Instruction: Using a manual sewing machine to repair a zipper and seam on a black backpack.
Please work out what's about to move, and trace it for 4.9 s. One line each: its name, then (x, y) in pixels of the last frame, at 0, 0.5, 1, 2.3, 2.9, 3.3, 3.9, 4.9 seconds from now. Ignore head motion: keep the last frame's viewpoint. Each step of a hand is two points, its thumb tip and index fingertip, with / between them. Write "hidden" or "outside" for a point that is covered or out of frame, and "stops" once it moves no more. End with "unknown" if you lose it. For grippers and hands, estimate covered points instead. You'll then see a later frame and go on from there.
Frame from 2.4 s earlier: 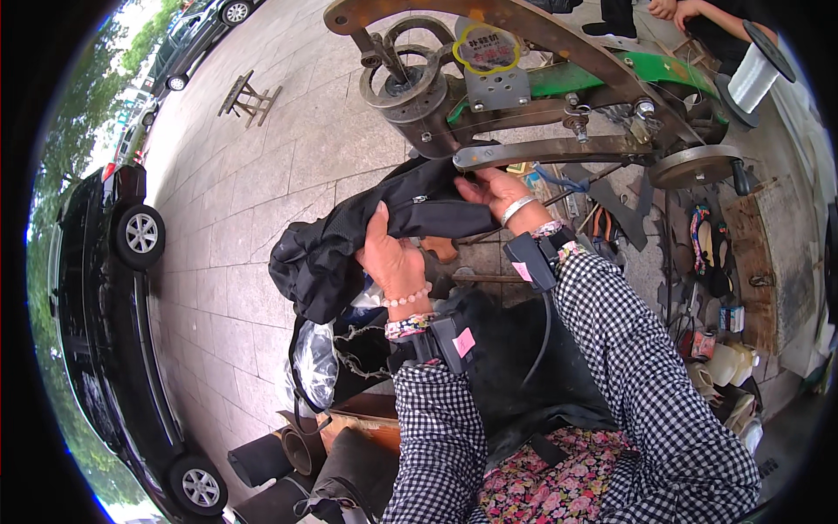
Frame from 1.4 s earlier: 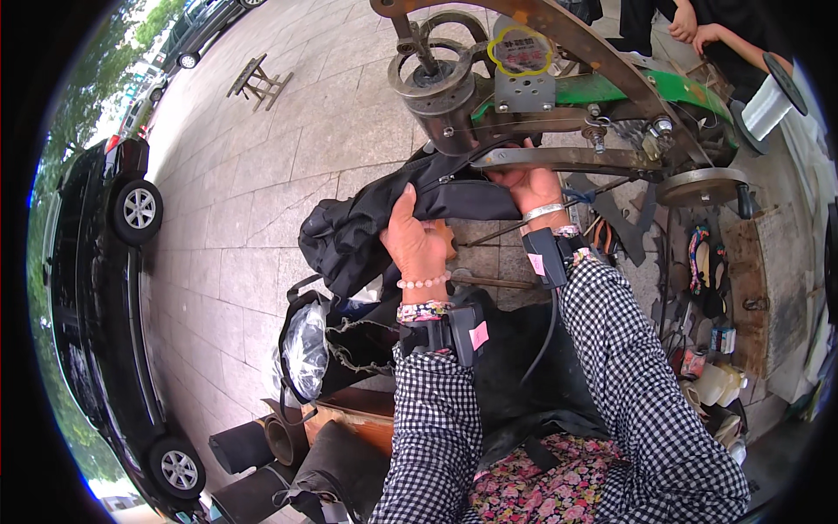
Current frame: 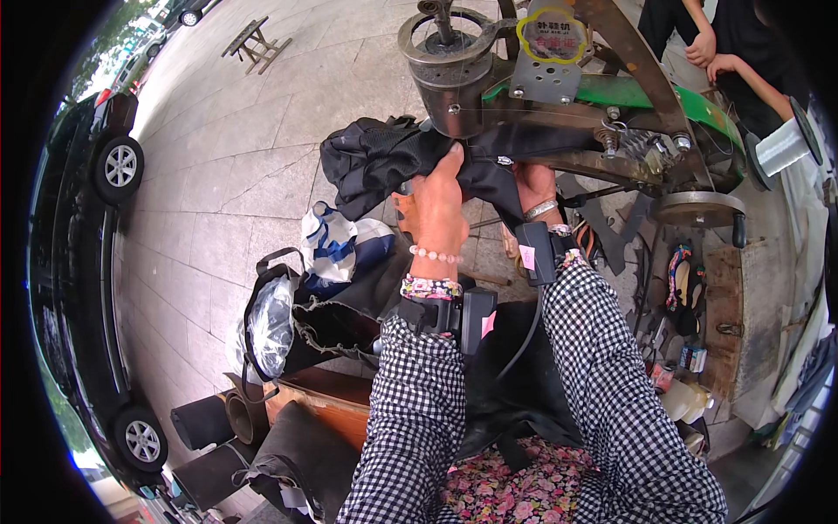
black backpack: (426, 157) (448, 152) (433, 151) (446, 148) (450, 153) stops
left hand: (445, 156)/(441, 157) (471, 143)/(467, 146) (468, 144)/(469, 144) (464, 143)/(450, 148) (454, 145)/(456, 147) (454, 144)/(454, 149) (469, 145)/(470, 145) (469, 150)/(469, 154)
right hand: (532, 140)/(512, 132) (537, 164)/(527, 155) (505, 157)/(493, 138) (580, 123)/(592, 123) (592, 129)/(598, 135) (623, 113)/(614, 118) (688, 218)/(694, 199) (657, 213)/(656, 219)

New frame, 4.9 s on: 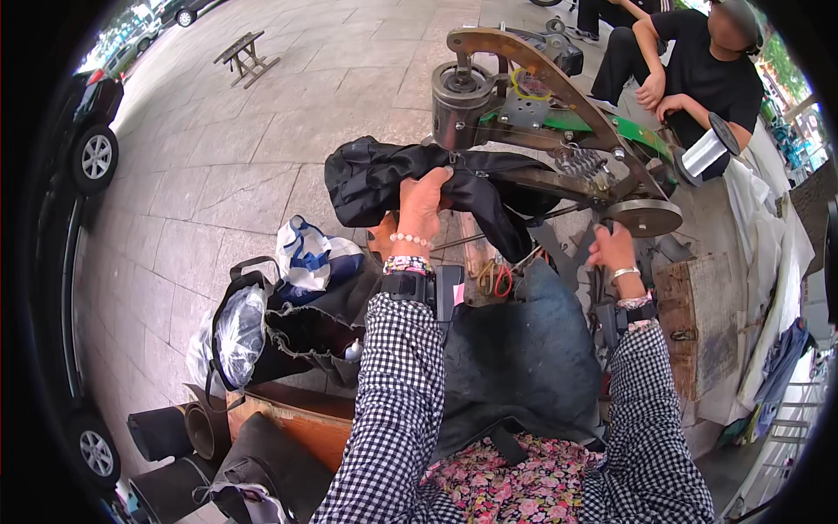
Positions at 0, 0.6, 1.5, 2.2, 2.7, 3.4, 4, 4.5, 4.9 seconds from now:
black backpack: (435, 170) (439, 169) (429, 171) (430, 168) (425, 173) (422, 175) (427, 176) (420, 179) (429, 174)
right hand: (604, 227)/(603, 233) (656, 216)/(675, 211) (659, 216)/(662, 224) (661, 227)/(664, 231) (660, 225)/(663, 231) (611, 243)/(616, 246) (598, 230)/(602, 236) (602, 244)/(606, 248) (672, 229)/(680, 234)

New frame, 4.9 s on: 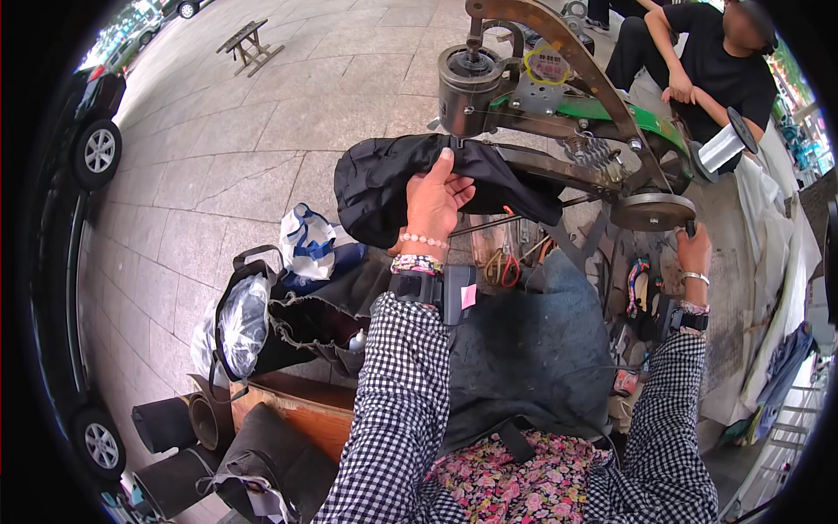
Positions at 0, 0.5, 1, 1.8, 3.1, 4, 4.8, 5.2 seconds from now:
left hand: (446, 153)/(448, 165) (439, 168)/(448, 180) (452, 162)/(470, 190) (456, 167)/(468, 180) (463, 169)/(459, 180) (458, 161)/(453, 171) (445, 163)/(446, 172) (444, 165)/(449, 178)
right hand: (679, 225)/(688, 230) (504, 200)/(511, 170) (486, 182)/(484, 185) (478, 181)/(470, 165) (615, 229)/(616, 232) (667, 231)/(672, 236) (623, 217)/(626, 223) (601, 225)/(609, 232)

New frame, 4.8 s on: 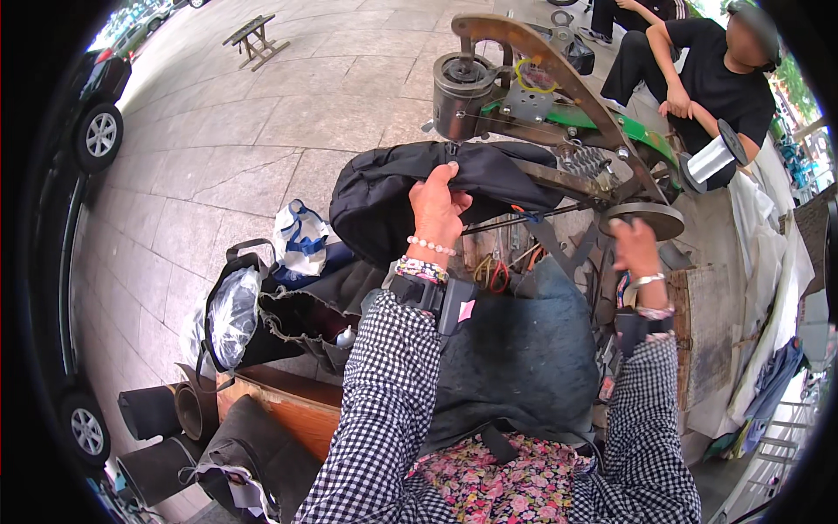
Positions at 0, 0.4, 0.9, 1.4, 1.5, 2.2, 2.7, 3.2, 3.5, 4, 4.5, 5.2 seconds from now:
black backpack: (426, 174) (421, 174) (424, 175) (420, 177) (429, 172) (426, 176) (427, 175) (427, 175) (432, 176) (458, 183) stops
left hand: (447, 165)/(447, 174) (446, 166)/(450, 180) (442, 165)/(457, 179) (437, 165)/(449, 183) (447, 159)/(457, 178) (441, 153)/(454, 178) (440, 150)/(452, 177) (437, 148)/(448, 175) (438, 149)/(450, 179) (419, 156)/(421, 164) (424, 140)/(424, 133) (466, 169)/(403, 130)
right hand: (619, 228)/(621, 234) (597, 235)/(604, 243) (596, 235)/(599, 241) (590, 244)/(594, 243) (632, 232)/(641, 229) (659, 242)/(661, 250) (661, 239)/(663, 245) (664, 239)/(667, 245) (611, 229)/(618, 238) (589, 237)/(597, 239) stops

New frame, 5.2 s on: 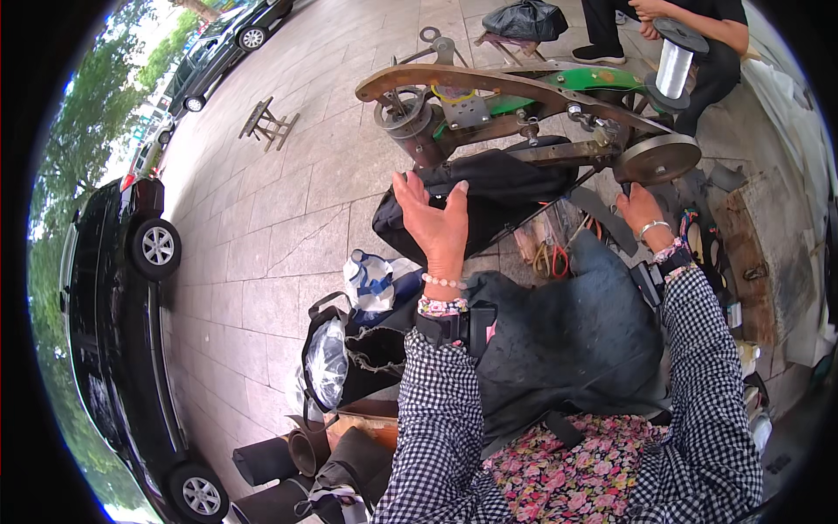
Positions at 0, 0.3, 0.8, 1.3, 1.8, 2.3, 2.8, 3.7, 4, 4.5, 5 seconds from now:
black backpack: (474, 194) (474, 194) (474, 194) (472, 194) (466, 187) (464, 189) (458, 188) (456, 196) (469, 188) (470, 185) (462, 189)
metal sewing machine handwheel with crank handle: (657, 159) (655, 160) (656, 160) (662, 167) (665, 166) (658, 161) (666, 166) (652, 165) (675, 169) stops
left hand: (462, 184)/(397, 173) (447, 169)/(418, 146) (407, 159)/(408, 156) (446, 164)/(446, 155) (434, 152)/(433, 142) (427, 157)/(418, 158) (421, 155)/(415, 168) (416, 166)/(412, 179) (431, 158)/(426, 173) stops
right hand: (620, 195)/(630, 191) (619, 197)/(629, 193) (619, 196)/(629, 192) (620, 201)/(633, 199) (621, 196)/(632, 196) (665, 163)/(677, 158) (701, 168)/(709, 161) (625, 180)/(634, 184) (662, 196)/(670, 201) (664, 196)/(672, 192) (678, 191)/(685, 192)

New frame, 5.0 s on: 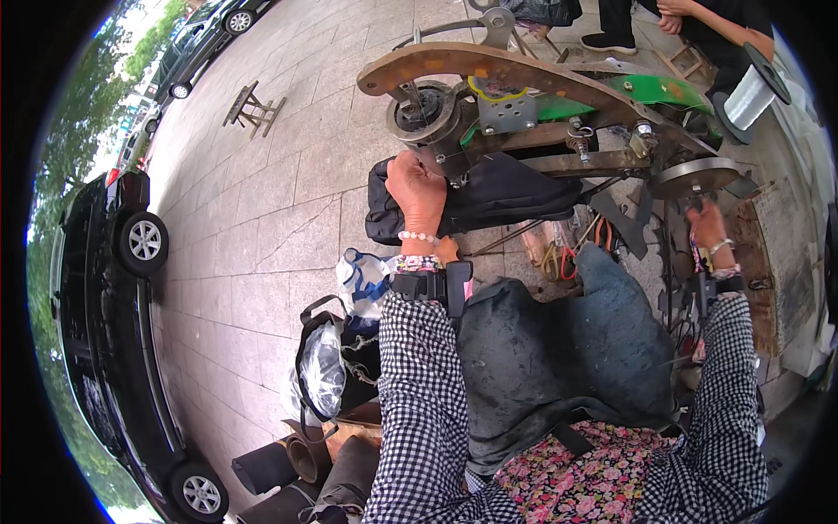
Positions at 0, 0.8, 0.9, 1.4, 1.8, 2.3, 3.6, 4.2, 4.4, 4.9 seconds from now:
black backpack: (473, 194) (456, 202) (459, 200) (462, 202) (458, 207) (459, 207) (468, 201) (469, 203) stops
left hand: (430, 160)/(426, 167) (419, 169)/(418, 169) (419, 169)/(419, 169) (421, 176)/(422, 176) (416, 183)/(417, 182) (420, 183)/(421, 180) (434, 172)/(433, 175) (433, 176)/(433, 177) (424, 183)/(423, 184) (431, 182)/(426, 189)
right hand: (697, 202)/(702, 202) (703, 183)/(709, 185) (717, 180)/(722, 179) (713, 179)/(716, 186) (669, 188)/(671, 194) (671, 187)/(676, 196) (717, 195)/(720, 195) (710, 196)/(714, 196) (643, 208)/(649, 210) (648, 211)/(654, 218)

